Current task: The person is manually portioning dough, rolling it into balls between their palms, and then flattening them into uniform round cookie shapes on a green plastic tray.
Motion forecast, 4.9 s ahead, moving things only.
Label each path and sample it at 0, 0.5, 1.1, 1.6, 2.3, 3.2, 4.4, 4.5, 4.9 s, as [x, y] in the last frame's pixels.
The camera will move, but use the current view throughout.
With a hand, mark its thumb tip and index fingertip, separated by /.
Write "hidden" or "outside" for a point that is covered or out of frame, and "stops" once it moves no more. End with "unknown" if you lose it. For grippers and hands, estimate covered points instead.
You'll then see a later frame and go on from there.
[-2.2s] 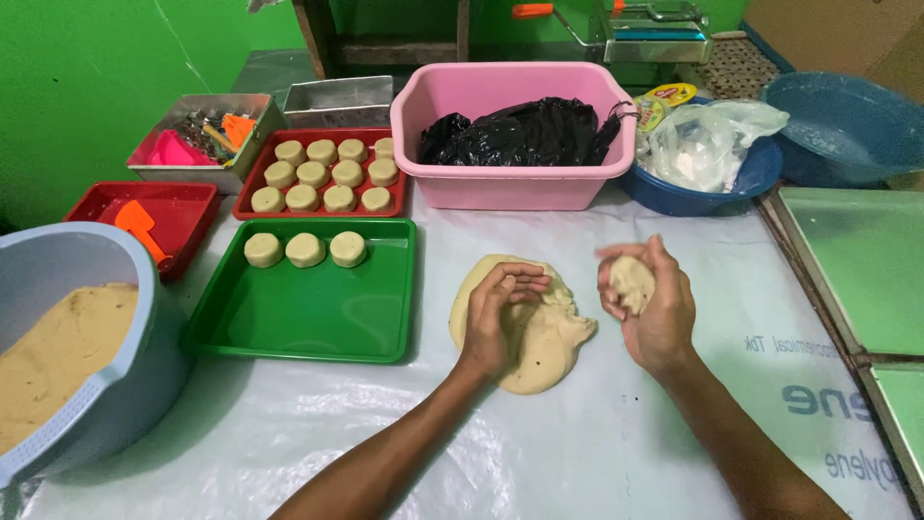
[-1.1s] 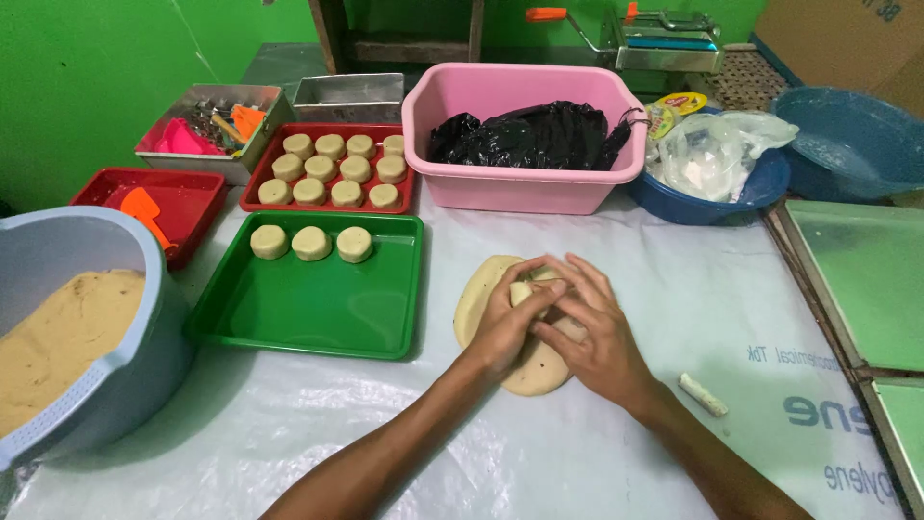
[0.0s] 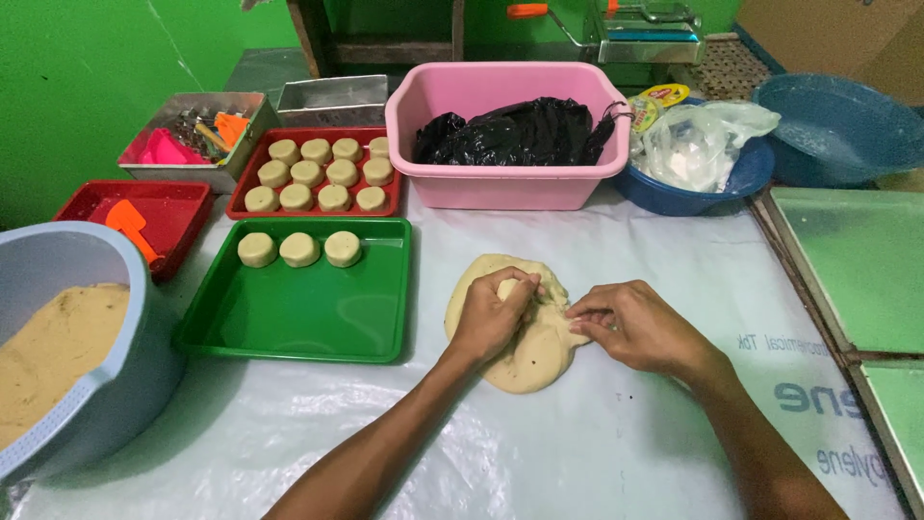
small round portion of beige dough: [510, 292] [502, 298] [507, 298] [495, 294] [499, 293] [581, 304] [487, 283] [486, 286] [498, 276]
left hand: [536, 281]/[541, 295] [537, 283]/[543, 311] [544, 287]/[547, 284] [525, 261]/[514, 313] [537, 270]/[513, 312] [517, 264]/[569, 287] [470, 231]/[513, 232] [490, 243]/[511, 243] [539, 266]/[543, 267]
right hand: [586, 329]/[577, 325] [601, 289]/[588, 276] [544, 303]/[546, 279] [558, 294]/[553, 272] [559, 290]/[555, 276] [558, 294]/[548, 258] [481, 300]/[480, 267] [480, 296]/[483, 256] [511, 300]/[536, 226]

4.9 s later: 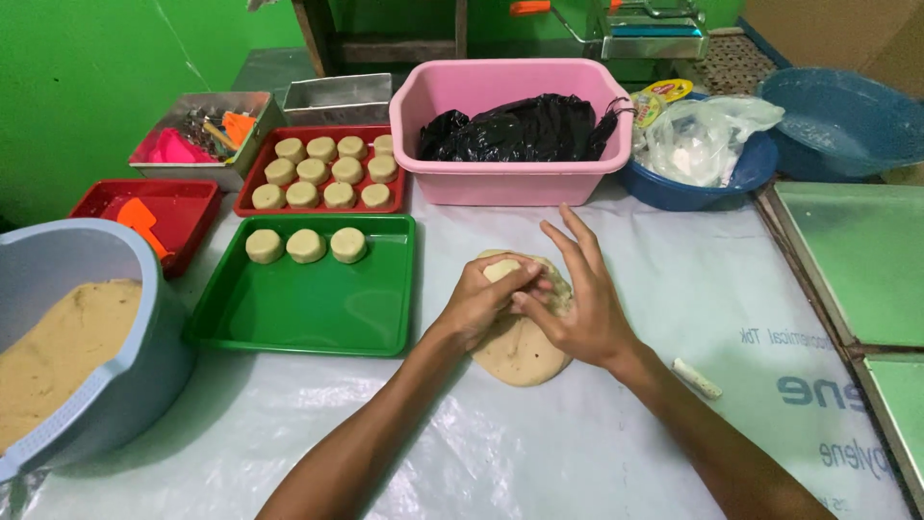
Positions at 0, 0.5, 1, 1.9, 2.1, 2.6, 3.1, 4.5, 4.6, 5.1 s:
small round portion of beige dough: [502, 274] [495, 279] [508, 279] [535, 281] [508, 279] [496, 287] [529, 290] [566, 295] [543, 300] [578, 329]
left hand: [543, 264]/[547, 265] [524, 255]/[512, 302] [516, 260]/[571, 273] [523, 258]/[532, 241] [545, 265]/[548, 246] [525, 248]/[523, 307] [521, 258]/[536, 271] [548, 265]/[540, 245] [493, 240]/[521, 226] [581, 348]/[566, 233]
right hand: [515, 299]/[539, 225] [533, 284]/[537, 245] [524, 295]/[532, 257] [527, 302]/[524, 239] [509, 303]/[509, 241] [520, 311]/[526, 243] [516, 321]/[514, 254] [521, 299]/[545, 284] [523, 300]/[528, 286] [583, 318]/[591, 213]

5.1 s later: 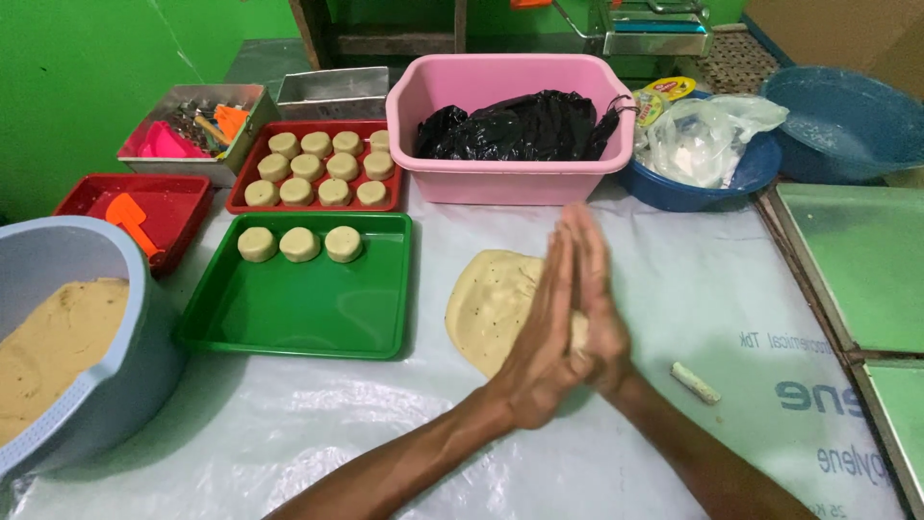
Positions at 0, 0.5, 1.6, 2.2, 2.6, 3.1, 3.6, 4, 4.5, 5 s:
small round portion of beige dough: [579, 334] hidden [557, 322] [553, 317] [564, 315] [577, 313] [590, 311] [595, 313] [602, 315] [609, 318]
left hand: [584, 356]/[567, 235] [627, 407]/[599, 258] [592, 338]/[535, 231] [594, 342]/[523, 225] [544, 311]/[489, 199] [639, 422]/[604, 257] [638, 390]/[570, 235] [561, 308]/[514, 196] [638, 398]/[592, 244] [646, 422]/[597, 259]
right hand: [584, 322]/[593, 215] [645, 269]/[588, 204] [612, 306]/[567, 219] [634, 308]/[572, 222] [545, 314]/[519, 352] [621, 263]/[571, 224] [691, 249]/[598, 196] [560, 318]/[525, 277] [618, 266]/[573, 222] [674, 256]/[602, 199]

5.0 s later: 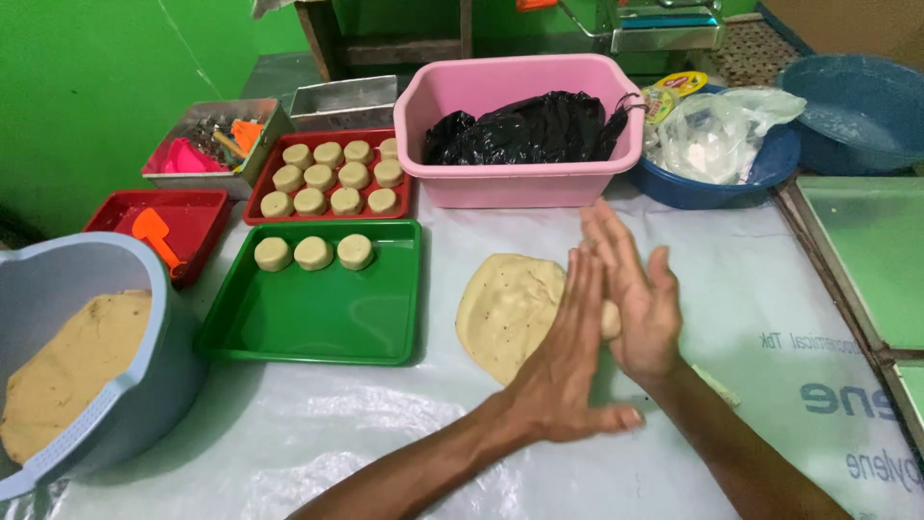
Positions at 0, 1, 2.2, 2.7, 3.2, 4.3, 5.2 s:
small round portion of beige dough: [608, 319] [535, 317] [556, 283] [550, 283] [557, 297] [554, 307] [560, 303]
left hand: [644, 423]/[594, 261] [538, 280]/[479, 188] [582, 301]/[567, 268] [543, 264]/[545, 262] [573, 313]/[543, 249] [565, 314]/[551, 247] [564, 311]/[545, 247]
right hand: [671, 255]/[600, 200] [567, 307]/[518, 269] [610, 253]/[585, 199] [525, 302]/[539, 257] [531, 308]/[546, 293] [531, 323]/[532, 297] [529, 319]/[535, 294]

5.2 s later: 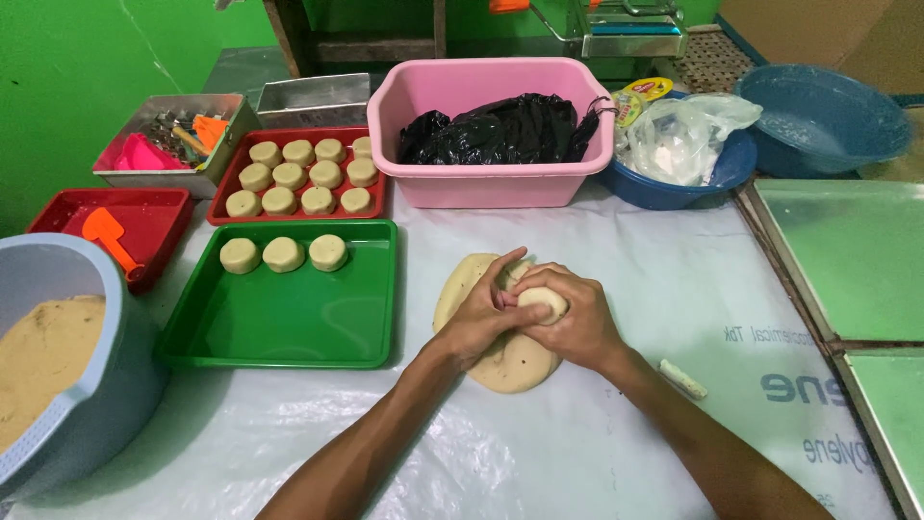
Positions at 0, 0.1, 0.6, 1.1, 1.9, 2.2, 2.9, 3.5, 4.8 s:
small round portion of beige dough: [541, 305] [544, 305] [521, 298] [516, 300] [512, 298] [510, 298] [506, 311] [504, 279] [499, 273]
left hand: [545, 313]/[526, 249] [535, 298]/[522, 253] [542, 305]/[537, 258] [551, 320]/[529, 253] [545, 319]/[523, 246] [546, 322]/[527, 247] [510, 282]/[510, 243] [516, 269]/[482, 235] [507, 267]/[487, 233]
right hand: [510, 321]/[517, 296] [507, 324]/[520, 299] [513, 320]/[516, 282] [518, 316]/[504, 290] [515, 313]/[502, 285] [509, 316]/[499, 290] [490, 336]/[495, 279] [487, 301]/[481, 259] [483, 294]/[477, 258]

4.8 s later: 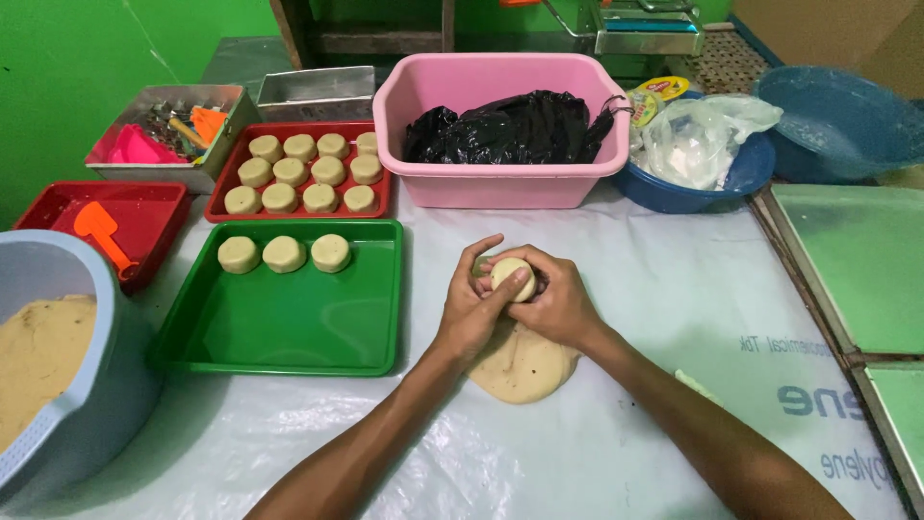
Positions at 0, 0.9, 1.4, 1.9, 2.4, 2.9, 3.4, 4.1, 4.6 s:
small round portion of beige dough: [513, 279] [524, 284] [506, 283] [504, 288] [497, 293] [526, 282] [524, 291] [520, 287] [520, 284]
left hand: [522, 273]/[499, 237] [550, 310]/[526, 245] [548, 302]/[532, 248] [547, 309]/[541, 289] [502, 266]/[522, 287] [529, 278]/[533, 279] [533, 290]/[531, 274] [527, 280]/[525, 266] [542, 302]/[524, 258]
right hand: [495, 300]/[490, 264] [502, 306]/[501, 271] [513, 283]/[501, 264] [505, 293]/[489, 267] [481, 318]/[478, 267] [499, 297]/[497, 258] stops

